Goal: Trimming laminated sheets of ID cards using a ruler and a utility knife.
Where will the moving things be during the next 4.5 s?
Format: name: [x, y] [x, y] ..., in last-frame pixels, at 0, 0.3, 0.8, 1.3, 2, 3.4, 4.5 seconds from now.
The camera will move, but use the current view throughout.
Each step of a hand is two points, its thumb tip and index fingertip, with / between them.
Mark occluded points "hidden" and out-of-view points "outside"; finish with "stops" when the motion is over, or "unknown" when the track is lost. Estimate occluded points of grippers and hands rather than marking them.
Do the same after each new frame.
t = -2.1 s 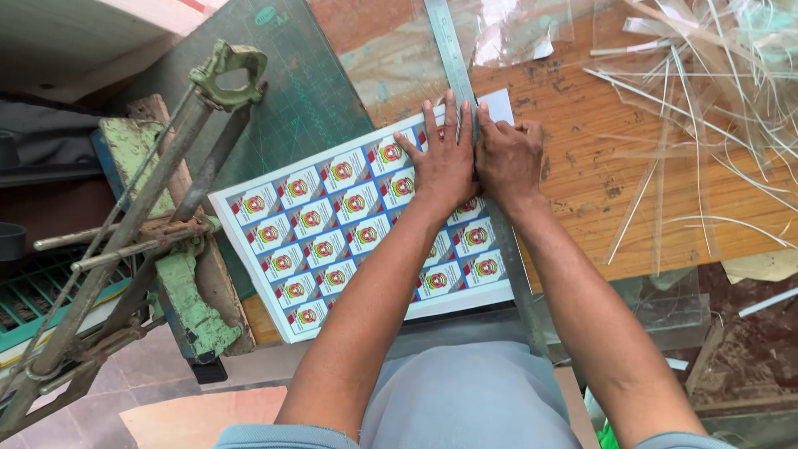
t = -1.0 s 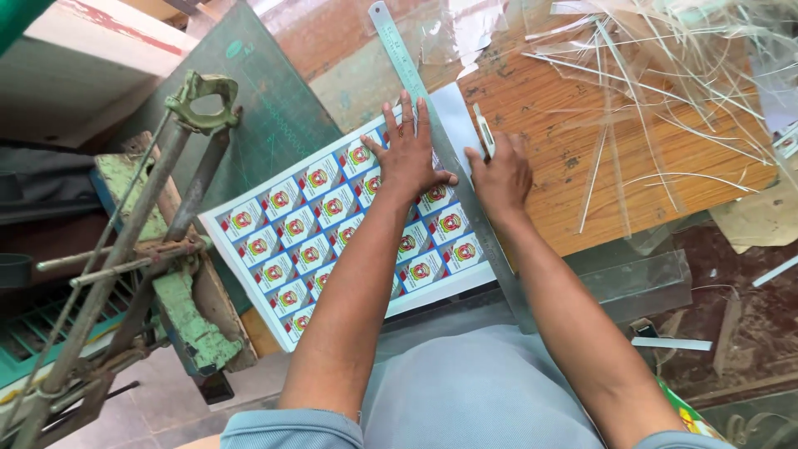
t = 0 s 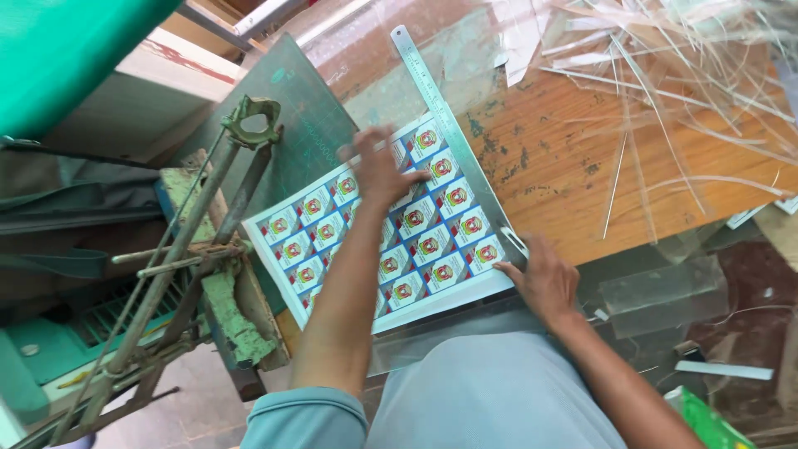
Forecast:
laminated sheet of ID cards: [378, 231] [373, 251] [329, 249] [345, 235] [309, 279] [409, 253] [411, 261]
steel ruler: [461, 152] [451, 177] [506, 205] [508, 219] [493, 205] stops
white utility knife: [514, 242] [534, 245] [564, 281] [555, 263] [499, 282] [593, 277] [593, 277]
large blank white paper sheet: hidden hidden hidden [427, 264] [376, 251] outside outside
left hand: [432, 184]/[393, 128] [372, 215]/[339, 173] [264, 198]/[263, 198] [273, 229]/[262, 230] [229, 307]/[231, 298] [516, 285]/[480, 244] [518, 293]/[471, 253]
right hand: [499, 263]/[525, 238] [515, 267]/[541, 266] [552, 299]/[564, 297] [543, 279]/[556, 276] [438, 267]/[436, 261] [770, 267]/[783, 254] outside

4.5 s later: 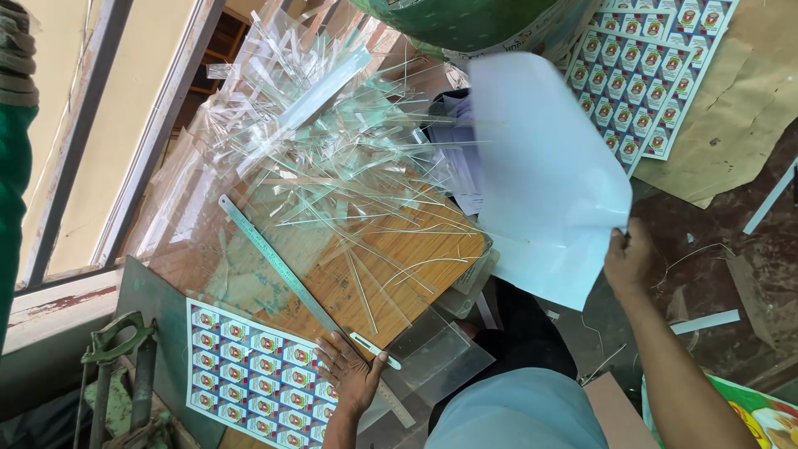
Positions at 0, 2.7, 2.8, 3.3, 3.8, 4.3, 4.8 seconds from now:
laminated sheet of ID cards: [259, 380] [214, 418] [202, 440] [242, 379] [241, 383] [255, 373] [236, 367]
steel ruler: [312, 303] [312, 303] [312, 303] [312, 303] [313, 301] [265, 319] [261, 302]
large blank white paper sheet: [546, 181] [489, 130] [490, 166] stops
left hand: [385, 354]/[334, 334] [374, 430]/[318, 400] [385, 419]/[325, 393] [312, 371]/[266, 365] [274, 413]/[237, 382] [271, 391]/[243, 364] [270, 336]/[210, 292]
right hand: [616, 232]/[619, 225] [514, 171]/[516, 146] [541, 160]/[540, 152] [391, 390]/[405, 373] [392, 406]/[391, 380] [324, 414]/[340, 385] [339, 406]/[331, 375]

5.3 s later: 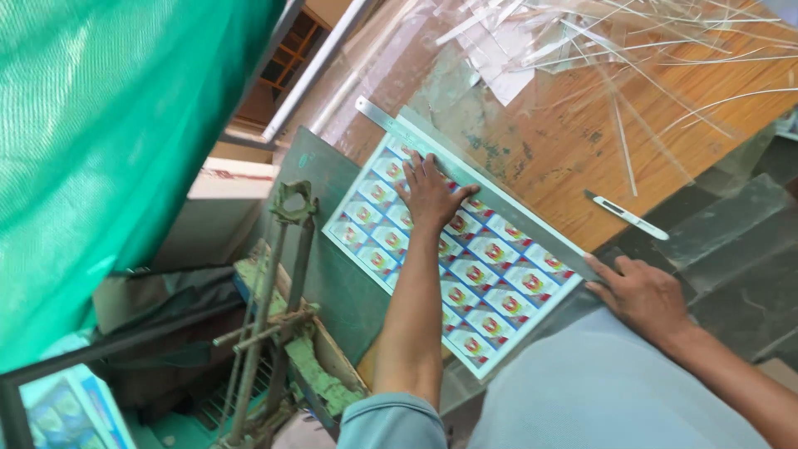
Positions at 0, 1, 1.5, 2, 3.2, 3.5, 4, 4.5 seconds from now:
laminated sheet of ID cards: [449, 247] [464, 258] [468, 255] [466, 257] [467, 261] [456, 255] [441, 250] [438, 260]
steel ruler: [480, 190] [499, 200] [499, 198] [499, 197] [499, 200] [489, 195] [484, 196] [486, 206]
white utility knife: [628, 217] [628, 217] [628, 217] [628, 217] [628, 217] [628, 217] [628, 217] [613, 248]
left hand: [481, 191]/[429, 155] [488, 194]/[431, 145] [490, 194]/[431, 145] [489, 192]/[429, 144] [492, 199]/[448, 143] [485, 194]/[442, 152] [494, 213]/[437, 155] [496, 217]/[445, 162]
right hand: [594, 288]/[592, 258] [615, 309]/[609, 276] [619, 310]/[615, 279] [616, 310]/[610, 281] [618, 318]/[611, 288] [604, 315]/[601, 286] [606, 293]/[610, 263] [630, 260]/[632, 244]

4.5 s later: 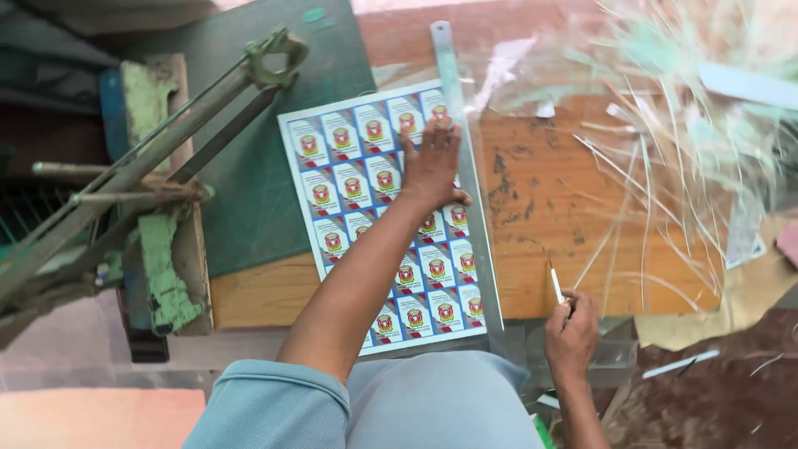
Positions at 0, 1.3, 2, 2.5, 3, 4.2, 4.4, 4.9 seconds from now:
laminated sheet of ID cards: [389, 218] [384, 215] [386, 210] [382, 213] [388, 207] [396, 204] [394, 205] [404, 194]
steel ruler: [471, 193] [456, 164] [466, 167] [472, 175] [479, 187] [506, 223] [511, 223] [483, 199]
white utility knife: [557, 287] [462, 92] hidden hidden hidden hidden hidden [599, 329]
left hand: [469, 205]/[451, 122] [460, 214]/[456, 126] [464, 212]/[461, 121] [467, 209]/[458, 115] [472, 211]/[463, 114] [477, 198]/[460, 110] [478, 193]/[461, 106] [456, 199]/[432, 112]
right hand: [562, 300]/[567, 288] [461, 121]/[464, 92] [471, 145]/[474, 117] [477, 205]/[480, 177] [490, 265]/[493, 232] [531, 358]/[529, 324] [539, 369]/[538, 334] [553, 323]/[567, 298]

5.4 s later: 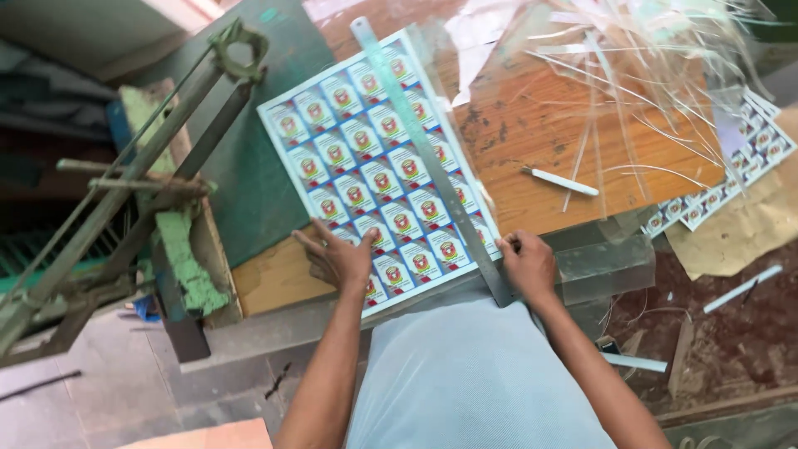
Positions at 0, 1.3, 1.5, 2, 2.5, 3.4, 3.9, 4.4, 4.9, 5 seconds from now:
laminated sheet of ID cards: [380, 175] [334, 190] [339, 206] [363, 201] [349, 202] [351, 196] [310, 217] [341, 173] [373, 199] [377, 200]
steel ruler: [431, 162] [431, 162] [431, 162] [431, 162] [431, 162] [431, 162] [431, 162] [431, 162] [422, 187] [418, 182]
thin clear laminate strip: [459, 137] hidden hidden [440, 168] [436, 167] [475, 131] [557, 179] hidden hidden hidden
left hand: [374, 234]/[310, 219] [339, 204]/[296, 181] [347, 197]/[306, 176] [364, 202]/[326, 179] [363, 210]/[326, 183] [363, 209]/[331, 178] [348, 220]/[321, 190] [344, 181]/[304, 156] [314, 244]/[279, 247] [319, 246]/[302, 245]

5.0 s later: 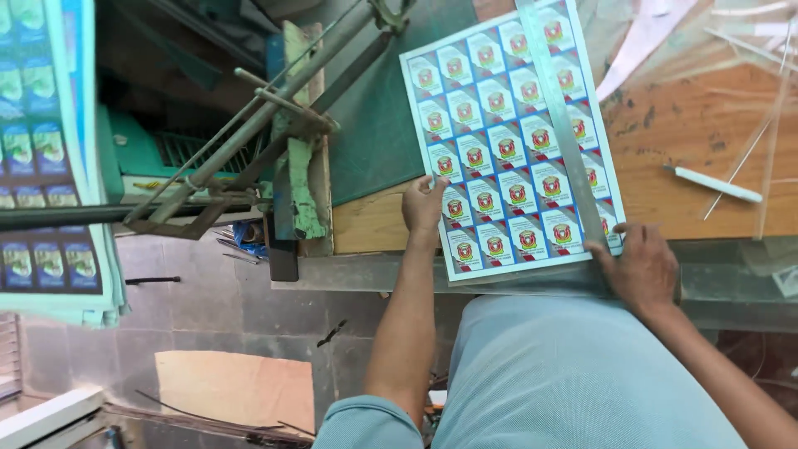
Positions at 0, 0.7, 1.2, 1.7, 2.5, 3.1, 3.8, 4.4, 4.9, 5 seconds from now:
laminated sheet of ID cards: [514, 143] [501, 155] [430, 156] [469, 174] [462, 186] [466, 188] [475, 183] stops
steel ruler: [565, 131] [556, 109] [627, 96] [553, 123] [569, 114] [568, 119] [558, 121] [553, 123] stops
left hand: [446, 177]/[425, 177] [440, 164]/[435, 164] [441, 224]/[437, 220] [461, 229]/[448, 230] [365, 240]/[355, 249] [533, 183]/[515, 142] [568, 169]/[537, 82] stops
right hand: [593, 242]/[622, 229] [596, 240]/[613, 237] [617, 228]/[638, 207] [585, 239]/[604, 209] [596, 241]/[618, 212] [600, 251]/[617, 223] [609, 266]/[621, 236] [606, 268]/[617, 238] stops

